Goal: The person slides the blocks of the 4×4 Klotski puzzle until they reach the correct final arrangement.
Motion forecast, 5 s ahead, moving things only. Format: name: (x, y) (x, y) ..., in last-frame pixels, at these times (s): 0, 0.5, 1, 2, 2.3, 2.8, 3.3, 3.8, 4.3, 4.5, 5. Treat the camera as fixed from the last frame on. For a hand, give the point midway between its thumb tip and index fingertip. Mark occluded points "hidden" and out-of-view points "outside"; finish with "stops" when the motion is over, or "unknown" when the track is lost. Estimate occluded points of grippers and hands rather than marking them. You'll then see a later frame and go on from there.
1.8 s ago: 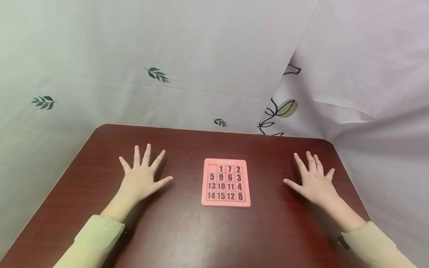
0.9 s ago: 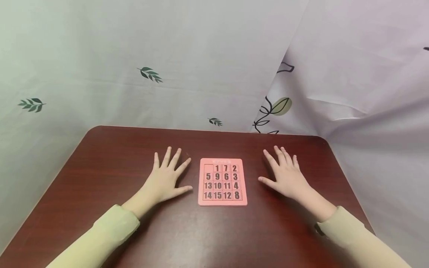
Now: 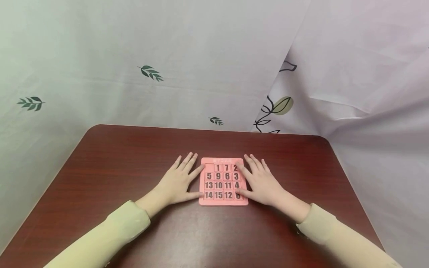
pink tile number 5: (209, 176) (209, 176) (209, 176) (209, 168) stops
pink tile number 9: (219, 176) (219, 176) (219, 176) (219, 176) (219, 176) (218, 176) (209, 176) stops
pink tile number 6: (227, 176) (227, 176) (227, 176) hidden hidden hidden hidden (227, 176) (225, 176) (220, 176) (218, 176)
right hand: (233, 178) (224, 184) (215, 190) (210, 180) (211, 180) (220, 187) (211, 186) (228, 185) (226, 189) (222, 188) (223, 182)

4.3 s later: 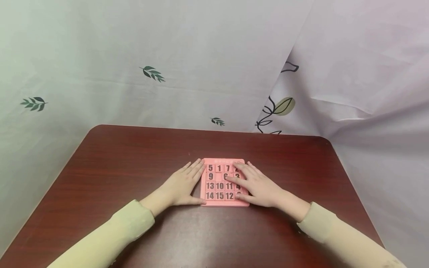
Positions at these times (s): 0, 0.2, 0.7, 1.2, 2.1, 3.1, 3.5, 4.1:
right hand: (228, 189) (224, 189) (224, 183) (230, 178) (231, 181) (218, 177) unknown

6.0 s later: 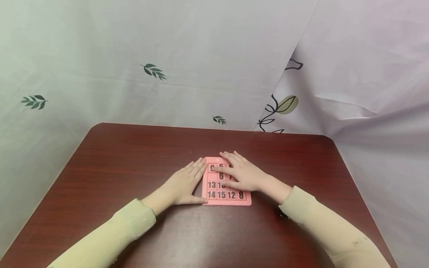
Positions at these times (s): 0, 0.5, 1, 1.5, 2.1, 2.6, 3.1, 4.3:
pink tile number 13: (212, 185) (212, 185) (212, 182) (212, 176) stops
pink tile number 14: (212, 195) (212, 195) (212, 195) (212, 195) (212, 189) (212, 185) stops
pink tile number 15: (222, 195) (222, 195) (222, 195) (222, 195) (222, 195) (222, 195) (217, 195) (212, 195)
pink tile number 12: (231, 195) (231, 195) (231, 195) (231, 195) (231, 195) (231, 195) hidden (222, 195)
right hand: (214, 178) (216, 187) (216, 193) (215, 194) (214, 201) (218, 200) (219, 206) (227, 206)

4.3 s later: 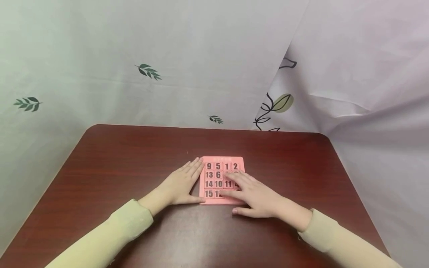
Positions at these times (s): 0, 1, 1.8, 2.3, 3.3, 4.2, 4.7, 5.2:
pink tile number 4: hidden (237, 184) (238, 194) stops
pink tile number 3: hidden (236, 175) (236, 175) (236, 175) (237, 185) stops
pink tile number 2: (235, 166) (235, 166) (235, 166) (235, 166) (236, 167) (237, 175) stops
right hand: (224, 205) (233, 205) (241, 201) (238, 185) (238, 179) (236, 182) (227, 176) (232, 176)

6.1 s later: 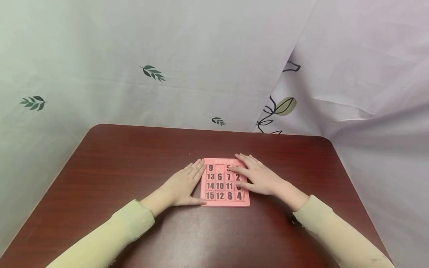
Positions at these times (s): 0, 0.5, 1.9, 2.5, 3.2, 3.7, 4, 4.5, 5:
pink tile number 9: (210, 167) (211, 168) (220, 168) stops
pink tile number 14: (210, 186) (210, 186) (210, 186) (210, 186) (211, 182) (211, 177) stops
pink tile number 15: (210, 196) (210, 196) (210, 196) (210, 196) (210, 196) (210, 196) (210, 196) (211, 187) (211, 186)
right hand: (229, 178) (212, 178) (213, 186) (212, 182) (213, 193) (213, 191) (212, 207) (213, 201) (218, 204)

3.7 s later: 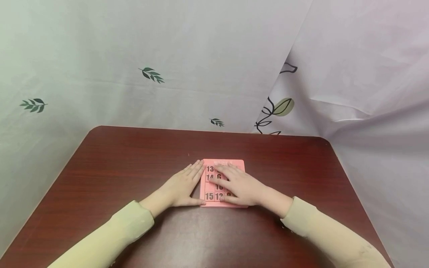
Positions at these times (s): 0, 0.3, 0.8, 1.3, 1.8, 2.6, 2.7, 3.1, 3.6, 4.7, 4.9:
pink tile number 15: (209, 197) (209, 196) (210, 188) stops
pink tile number 12: (219, 197) (219, 197) (219, 197) (219, 197) (219, 196) (212, 197) stops
pink tile number 8: (229, 196) (229, 196) (229, 196) (229, 196) (229, 196) (229, 196) (229, 196) (228, 196) (228, 196) (220, 197) (219, 196)
right hand: (212, 192) (211, 207) (212, 201) (217, 204) (219, 209) (216, 208) (213, 208) (221, 208) (231, 210) (223, 206) (233, 206)

